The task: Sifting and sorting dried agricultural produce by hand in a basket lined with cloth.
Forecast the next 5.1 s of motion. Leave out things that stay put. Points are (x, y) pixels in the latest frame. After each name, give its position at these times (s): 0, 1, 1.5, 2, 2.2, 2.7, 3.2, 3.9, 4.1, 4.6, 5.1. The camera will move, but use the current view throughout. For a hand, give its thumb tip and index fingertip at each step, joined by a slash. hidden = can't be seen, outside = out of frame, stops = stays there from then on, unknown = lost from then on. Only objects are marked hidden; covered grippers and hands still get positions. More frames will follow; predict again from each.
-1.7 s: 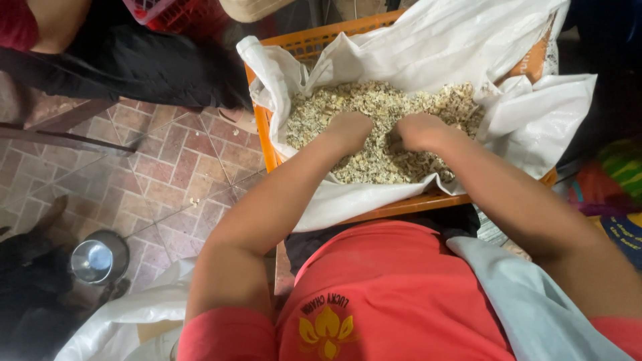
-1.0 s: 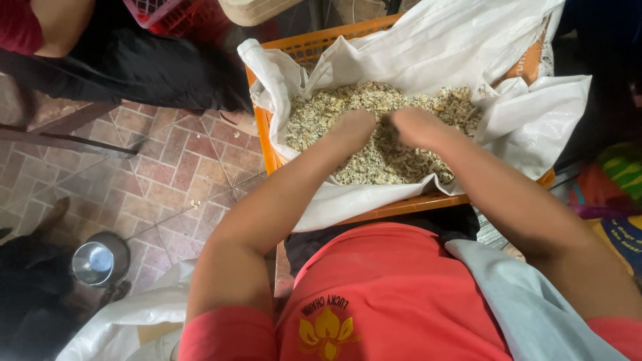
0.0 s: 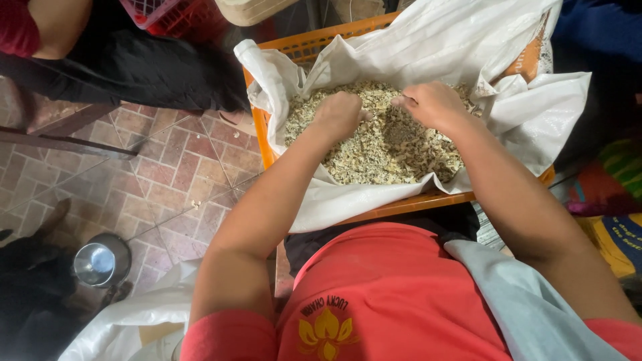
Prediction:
left hand: (369, 119)/(353, 116) (367, 152)/(364, 148) (367, 103)/(346, 113) (360, 147)/(362, 89) (353, 153)/(374, 112) (342, 104)/(351, 102) (340, 106)/(340, 108) (364, 139)/(361, 125) (352, 118)/(364, 117) (340, 116)/(365, 96) (324, 106)/(330, 103)
right hand: (401, 103)/(416, 117) (393, 145)/(399, 147) (394, 92)/(416, 104) (387, 138)/(400, 112) (402, 144)/(389, 123) (421, 103)/(410, 97) (392, 100)/(404, 85) (394, 130)/(388, 124) (403, 113)/(393, 110) (408, 110)/(387, 97) (409, 92)/(413, 77)

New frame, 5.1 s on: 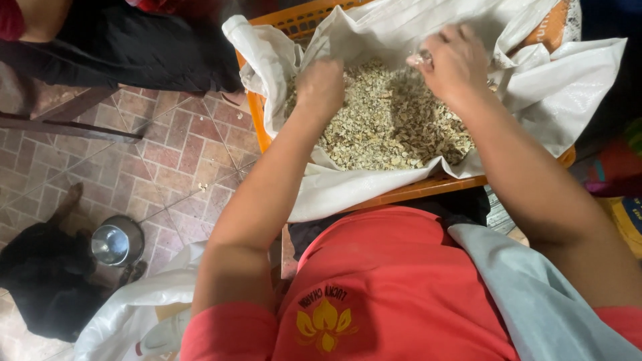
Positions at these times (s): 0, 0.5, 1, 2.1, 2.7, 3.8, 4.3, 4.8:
left hand: (326, 85)/(333, 81) (371, 118)/(371, 111) (375, 118)/(373, 106) (363, 68)/(363, 81) (371, 119)/(368, 91) (359, 81)/(366, 76) (368, 93)/(359, 89) (373, 126)/(371, 120)
right hand: (418, 68)/(423, 50) (399, 112)/(403, 105) (401, 111)/(389, 101) (406, 56)/(410, 70) (392, 111)/(388, 88) (408, 75)/(398, 73) (392, 85)/(395, 88) (401, 115)/(392, 106)

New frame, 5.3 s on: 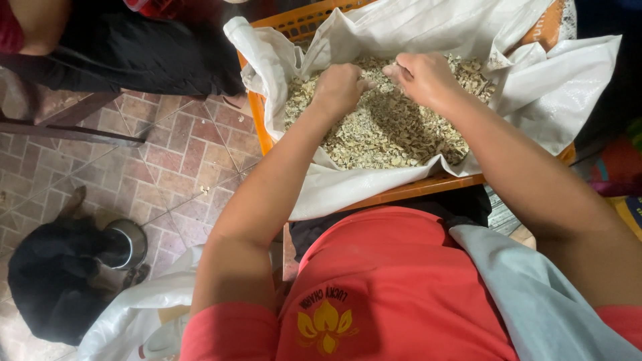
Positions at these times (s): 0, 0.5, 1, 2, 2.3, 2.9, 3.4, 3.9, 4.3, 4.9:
left hand: (377, 84)/(356, 94) (366, 70)/(360, 78) (376, 129)/(375, 105) (372, 85)/(379, 84) (380, 77)/(379, 77) (374, 87)/(386, 78) (366, 70)/(364, 84) (364, 134)/(365, 122) (372, 79)/(372, 85) (366, 73)/(367, 77)
right hand: (391, 72)/(407, 85) (410, 55)/(405, 67) (410, 107)/(393, 87) (389, 71)/(391, 72) (399, 71)/(398, 73) (387, 71)/(377, 67) (401, 64)/(392, 64) (385, 138)/(382, 113) (400, 70)/(401, 77) (402, 58)/(395, 66)

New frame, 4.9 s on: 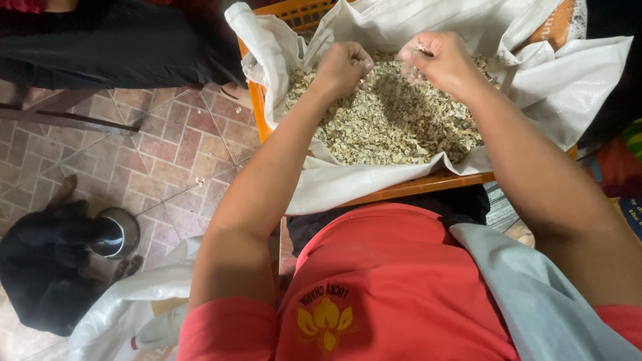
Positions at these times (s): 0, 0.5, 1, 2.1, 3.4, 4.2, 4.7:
left hand: (369, 67)/(371, 71) (351, 77)/(366, 75) (368, 151)/(366, 134) (368, 171)/(370, 164) (361, 124)/(360, 113) (365, 169)/(371, 157) (371, 70)/(358, 88)
right hand: (408, 53)/(400, 61) (392, 78)/(387, 66) (392, 154)/(387, 129) (404, 171)/(400, 159) (399, 106)/(397, 104) (406, 165)/(407, 156) (430, 60)/(430, 54)

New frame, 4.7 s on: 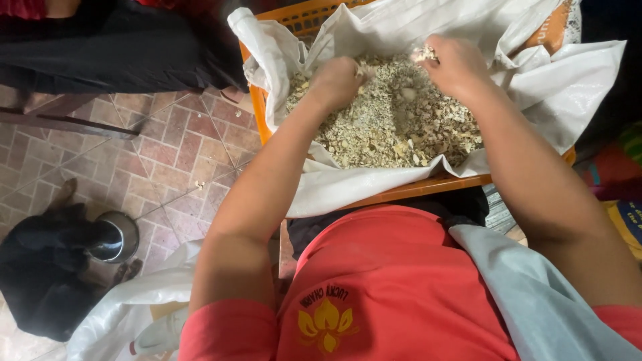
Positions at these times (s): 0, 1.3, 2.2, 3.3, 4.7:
left hand: (368, 75)/(356, 93) (360, 113)/(357, 107) (334, 100)/(334, 114) (341, 88)/(350, 95) (349, 78)/(367, 74)
right hand: (427, 66)/(427, 60) (406, 108)/(396, 96) (442, 88)/(439, 99) (415, 101)/(395, 91) (403, 76)/(394, 68)

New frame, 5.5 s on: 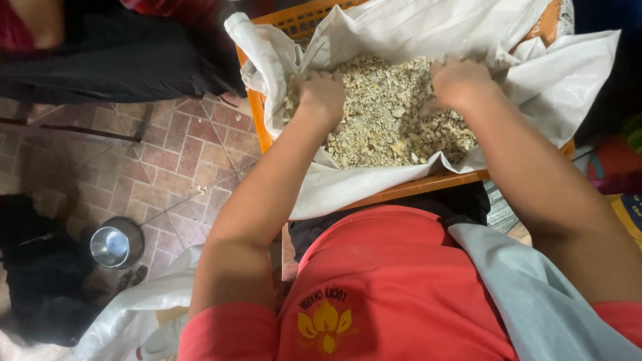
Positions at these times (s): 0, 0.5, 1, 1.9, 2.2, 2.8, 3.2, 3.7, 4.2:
left hand: (338, 133)/(332, 74) (345, 123)/(339, 99) (389, 102)/(370, 47) (337, 108)/(342, 108) (354, 107)/(361, 115) (359, 129)/(359, 125) (365, 139)/(362, 137) (370, 113)/(364, 108) (376, 86)/(371, 90)
right hand: (417, 119)/(437, 74) (416, 127)/(415, 97) (401, 83)/(420, 60) (406, 85)/(395, 80) (387, 100)/(380, 102) (388, 129)/(392, 127) (392, 137)/(400, 137) (403, 105)/(402, 107) (404, 78)/(393, 80)

